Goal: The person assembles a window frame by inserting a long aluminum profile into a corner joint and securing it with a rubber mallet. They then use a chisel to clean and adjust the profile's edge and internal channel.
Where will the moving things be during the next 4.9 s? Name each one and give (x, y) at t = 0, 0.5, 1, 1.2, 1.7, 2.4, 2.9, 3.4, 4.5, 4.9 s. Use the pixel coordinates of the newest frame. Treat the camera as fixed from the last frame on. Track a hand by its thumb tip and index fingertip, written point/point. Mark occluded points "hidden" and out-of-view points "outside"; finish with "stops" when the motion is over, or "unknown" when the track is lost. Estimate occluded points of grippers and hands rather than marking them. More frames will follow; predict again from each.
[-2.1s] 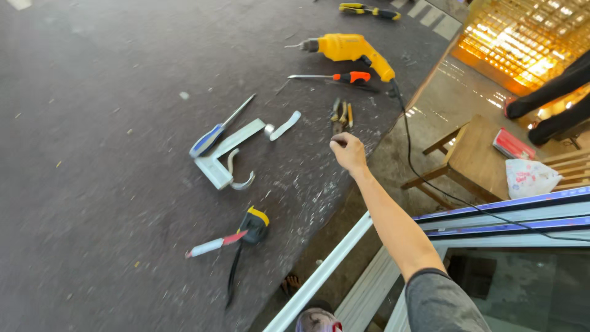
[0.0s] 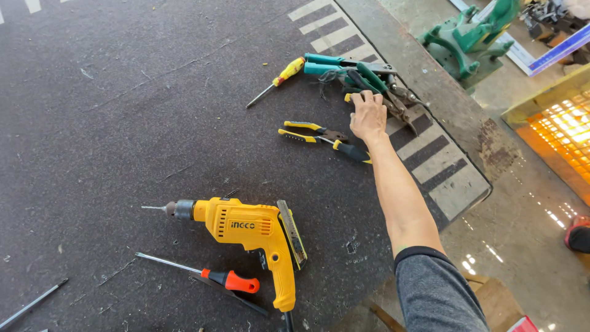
yellow and black handled pliers: (313, 133) (315, 158) (223, 319) outside outside outside outside outside hidden hidden
screwdriver with black and yellow handle: (350, 150) (317, 232) outside outside outside outside hidden hidden hidden outside
right hand: (353, 112)/(350, 92) (325, 174)/(330, 157) (283, 264)/(254, 261) (199, 301)/(169, 330) outside outside outside outside unknown

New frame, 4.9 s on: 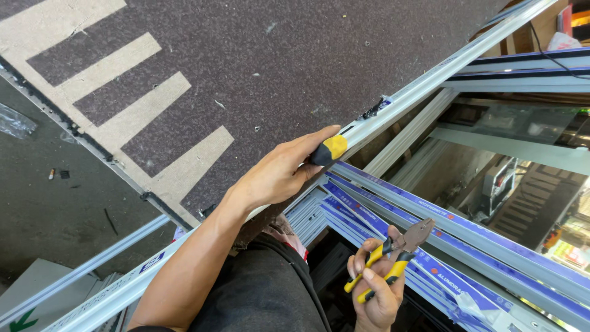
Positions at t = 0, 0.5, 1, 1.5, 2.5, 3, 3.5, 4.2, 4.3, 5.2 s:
yellow and black handled pliers: (395, 255) (407, 211) (401, 218) (410, 218) (464, 199) (494, 206) (393, 179) (529, 241) (519, 234) (479, 183)
screwdriver with black and yellow handle: (325, 152) (313, 156) (320, 154) (337, 163) (344, 157) (346, 163) (344, 160) (346, 153) (347, 153) (330, 151)
left hand: (323, 169)/(339, 123) (305, 173)/(326, 126) (315, 174)/(329, 130) (313, 174)/(344, 133) (321, 168)/(353, 131) (327, 173)/(355, 138) (323, 171)/(355, 138) (328, 167)/(351, 131) (329, 166)/(351, 131) (325, 169)/(333, 129)
right hand: (369, 272)/(392, 227) (385, 236)/(395, 191) (376, 240)/(394, 193) (375, 236)/(406, 192) (418, 207)/(453, 161) (438, 207)/(494, 175) (395, 194)/(407, 156) (516, 228)/(561, 215) (487, 209)/(533, 191) (425, 199)/(461, 163)

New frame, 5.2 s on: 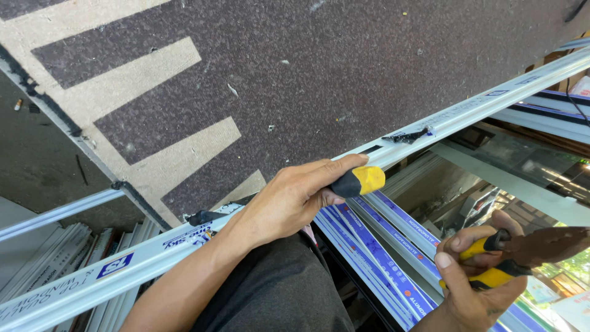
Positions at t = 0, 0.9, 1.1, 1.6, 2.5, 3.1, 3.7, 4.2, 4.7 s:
yellow and black handled pliers: (507, 254) (585, 305) (576, 264) (527, 238) (570, 284) outside (519, 298) (477, 299) (516, 282)
screwdriver with black and yellow handle: (355, 182) (369, 191) (364, 183) (354, 178) (363, 180) (365, 207) (360, 194) (360, 201) (359, 194)
left hand: (344, 200)/(365, 158) (349, 203)/(378, 168) (346, 198)/(372, 158) (339, 197)/(363, 155) (343, 195)/(375, 156) (329, 205)/(379, 185) (336, 203)/(376, 174) (329, 204)/(379, 180) (331, 200)/(376, 169)
right hand: (441, 252)/(491, 224) (471, 241)/(535, 184) (484, 233)/(553, 174) (458, 240)/(522, 195) (504, 260)/outside (527, 324)/(556, 331) (449, 281)/(543, 267) (403, 264)/(436, 235) (437, 267)/(531, 247)

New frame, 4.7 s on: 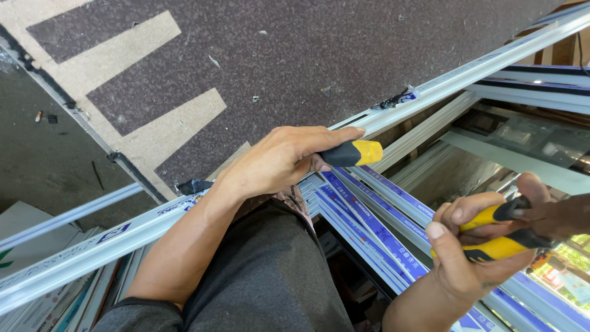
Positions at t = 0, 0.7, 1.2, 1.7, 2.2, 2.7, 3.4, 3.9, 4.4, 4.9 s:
yellow and black handled pliers: (516, 229) (534, 229) (529, 236) (546, 250) (501, 224) (381, 204) (366, 196) (503, 237) (515, 230) (554, 214)
screwdriver with black and yellow handle: (350, 154) (347, 145) (348, 154) (348, 141) (351, 168) (344, 164) (334, 159) (324, 142) (320, 155) (328, 150)
left hand: (324, 164)/(364, 126) (329, 162)/(359, 120) (325, 170)/(357, 129) (329, 165)/(355, 116) (319, 174)/(364, 140) (306, 168)/(360, 139) (309, 171)/(354, 141) (318, 166)/(333, 115) (311, 172)/(325, 129) (317, 170)/(334, 129)
right hand: (436, 224)/(530, 191) (467, 220)/(573, 189) (506, 227)/(567, 176) (536, 225)/(571, 201) (427, 225)/(504, 180) (388, 232)/(411, 207) (378, 225)/(406, 200) (443, 236)/(521, 201) (445, 224)/(531, 179) (458, 191)/(493, 135)

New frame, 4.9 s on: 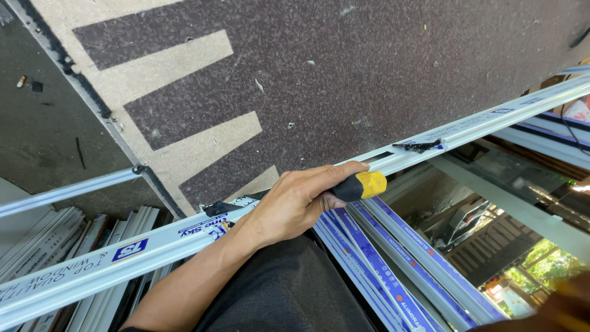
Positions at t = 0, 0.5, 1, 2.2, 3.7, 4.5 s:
yellow and black handled pliers: (564, 288) (562, 270) (491, 288) (387, 288) outside (434, 279)
screwdriver with black and yellow handle: (356, 186) (341, 168) (373, 281) (346, 239) (339, 213) (333, 200)
white aluminum window frame: (355, 166) (355, 166) (355, 166) (344, 176) (338, 173) (336, 171)
left hand: (341, 203)/(365, 168) (339, 191)/(347, 142) (357, 268)/(380, 258) (315, 220)/(356, 218) (305, 196)/(354, 193) (304, 190)/(355, 187)
right hand: (472, 244)/(520, 206) (504, 262)/(568, 231) (428, 276)/(481, 254) (383, 296)/(412, 280) (386, 301)/(423, 285) (379, 271)/(433, 256)

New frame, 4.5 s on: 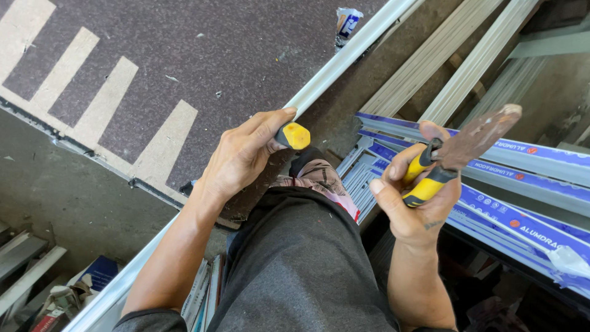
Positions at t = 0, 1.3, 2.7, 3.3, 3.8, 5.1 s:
yellow and black handled pliers: (447, 159) (324, 154) (411, 143) (395, 151) (454, 144) (443, 210)
screwdriver with black and yellow handle: (290, 136) (284, 127) (269, 124) (288, 149) (252, 131) (328, 169)
white aluminum window frame: (290, 111) (297, 107) (290, 116) (288, 118) (278, 125) (236, 105)
left hand: (266, 143)/(292, 110) (266, 133)/(288, 108) (268, 133)/(271, 100) (263, 148)/(285, 120) (264, 135)/(256, 101) (299, 167)/(323, 144)
right hand: (380, 183)/(429, 133) (342, 179)/(361, 110) (365, 167)/(405, 103) (358, 173)/(401, 119) (383, 164)/(432, 99) (382, 191)/(436, 152)

